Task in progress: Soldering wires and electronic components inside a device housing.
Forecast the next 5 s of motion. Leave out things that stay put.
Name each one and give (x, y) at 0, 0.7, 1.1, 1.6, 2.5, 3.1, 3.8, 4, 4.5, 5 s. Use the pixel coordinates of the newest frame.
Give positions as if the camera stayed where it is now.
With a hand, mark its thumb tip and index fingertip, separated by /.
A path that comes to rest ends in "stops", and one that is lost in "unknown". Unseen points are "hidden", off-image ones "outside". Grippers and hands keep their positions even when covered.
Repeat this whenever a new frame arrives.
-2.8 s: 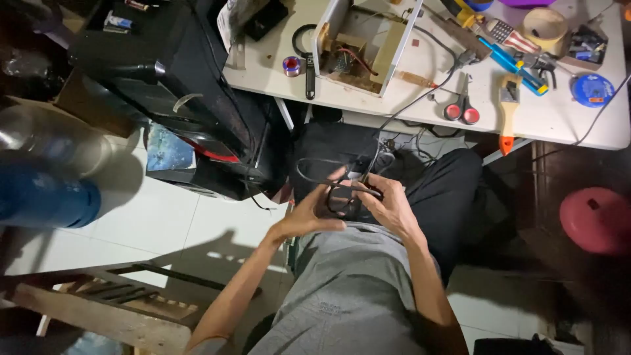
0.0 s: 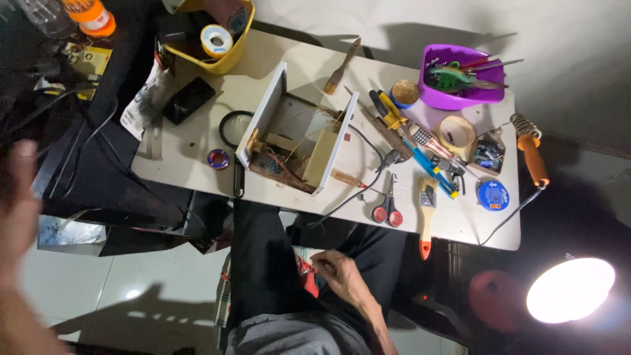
white open device housing: (298, 133) (304, 131) (306, 130) (305, 130) (307, 130) (312, 152) (304, 165) (301, 167) (299, 170) (305, 164)
black power cord of the device: (357, 193) (357, 193) (357, 193) (357, 193) (378, 197) (356, 216) (320, 235) (309, 239) (273, 234) (230, 214)
amber-handled screwdriver: (351, 180) (351, 180) (348, 177) (373, 144) (395, 153) (358, 236) (308, 255) (290, 256) (259, 241) (244, 218)
left hand: (50, 149)/(48, 221) (276, 107)/(264, 121) (275, 98)/(264, 115) (274, 99)/(265, 114) (277, 94)/(267, 108) (308, 106)/(299, 110) (321, 128)/(333, 123) (319, 131)/(336, 127) (328, 134)/(342, 131) (346, 134)/(356, 135)
right hand: (317, 264)/(314, 262) (341, 213)/(343, 203) (348, 185)/(355, 176) (370, 154)/(373, 150) (389, 165)/(397, 167) (344, 238)/(363, 252) (300, 261)/(315, 265) (287, 267)/(298, 262) (262, 248)/(267, 246) (249, 222)/(252, 225)

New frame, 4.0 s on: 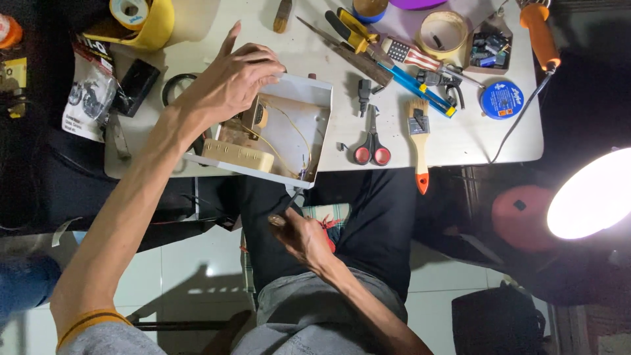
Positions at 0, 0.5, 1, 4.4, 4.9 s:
white open device housing: (264, 128) (262, 132) (264, 123) (263, 107) (263, 107)
black power cord of the device: (294, 200) (258, 202) (209, 192) (227, 206) hidden
amber-handled screwdriver: (278, 222) (242, 214) (221, 196) (357, 110) (357, 110)
left hand: (262, 82)/(279, 71) (272, 82)/(286, 75) (288, 76)/(301, 75) (203, 256)/(204, 249) (261, 169)/(258, 167)
right hand: (279, 232)/(288, 225) (248, 219)/(255, 217) (230, 198)/(235, 200) (313, 239)/(312, 236) (291, 168)/(285, 161)

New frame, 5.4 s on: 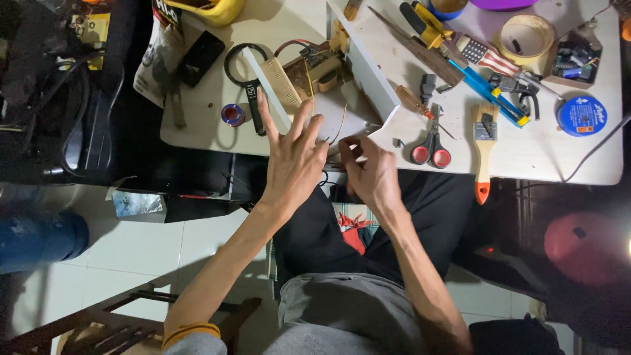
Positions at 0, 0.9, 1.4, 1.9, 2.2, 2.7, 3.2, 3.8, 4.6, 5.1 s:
thin yellow wire: (343, 118) (343, 118) (343, 118) (343, 118) (343, 118) (343, 118) (343, 118) (343, 118) (346, 137) (337, 141)
left hand: (322, 149)/(320, 152) (321, 149)/(320, 149) (323, 147)/(322, 146) (326, 148)/(325, 145) (328, 146)/(323, 141) (325, 147)/(323, 143) (321, 152)/(322, 145) (320, 150)/(323, 145) (327, 138)/(340, 149) (323, 138)/(325, 141)
right hand: (343, 145)/(340, 137) (331, 150)/(334, 144) (336, 150)/(330, 136) (349, 143)/(332, 137) (350, 147)/(333, 135) (327, 155)/(329, 145) (321, 156)/(325, 142) (325, 151)/(325, 138) (327, 185)/(328, 178) (329, 164)/(332, 155)

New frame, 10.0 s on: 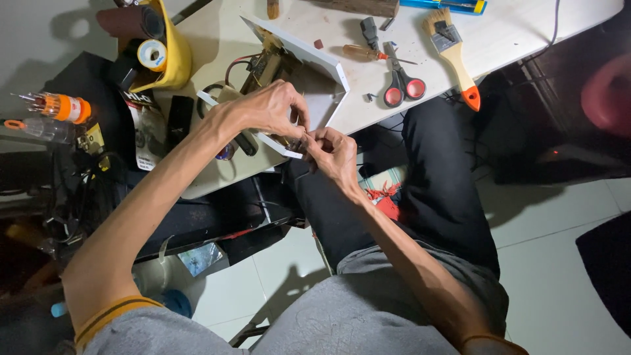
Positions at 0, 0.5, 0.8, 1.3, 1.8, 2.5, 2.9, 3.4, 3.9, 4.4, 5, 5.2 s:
thin yellow wire: (306, 131) (305, 130) (304, 130) (303, 129) (303, 129) (303, 125) (302, 120) (303, 117) stops
left hand: (302, 132)/(301, 133) (301, 133)/(298, 134) (298, 133)/(299, 134) (296, 132)/(299, 133) (299, 127)/(301, 130) (297, 121)/(300, 126) (293, 112)/(306, 112) (294, 123)/(295, 125) (306, 115)/(299, 122) stops
right hand: (303, 139)/(305, 142) (302, 137)/(305, 142) (302, 138)/(306, 142) (302, 138)/(303, 142) (303, 139)/(305, 144) (303, 138)/(305, 144) (301, 138)/(302, 137) (308, 136)/(304, 125) (306, 137)/(303, 126) (313, 140)/(309, 130) (312, 143)/(320, 144) (313, 136)/(312, 131)

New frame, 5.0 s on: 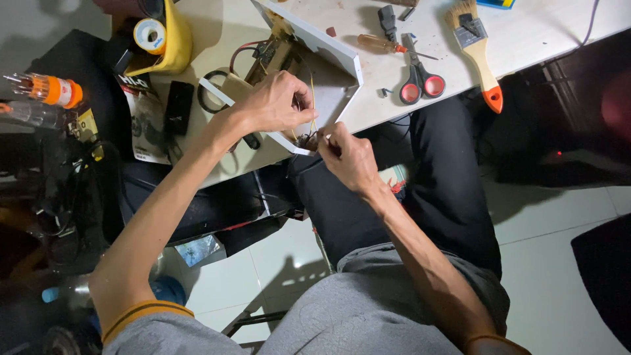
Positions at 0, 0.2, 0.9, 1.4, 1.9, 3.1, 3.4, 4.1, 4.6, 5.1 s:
orange soldering iron: hidden hidden hidden hidden hidden outside outside (502, 116) (388, 185) (378, 184)
left hand: (312, 111)/(306, 115) (312, 109)/(307, 113) (313, 109)/(307, 114) (313, 109)/(307, 114) (312, 108)/(306, 113) (317, 124)/(316, 122) (306, 128)/(312, 127) stops
right hand: (321, 139)/(330, 141) (323, 133)/(322, 127) (327, 133)/(323, 131) (325, 134)/(325, 131) (324, 138)/(329, 132) outside outside (505, 110)/(522, 112) (383, 186)/(395, 181) (376, 190)/(384, 182)

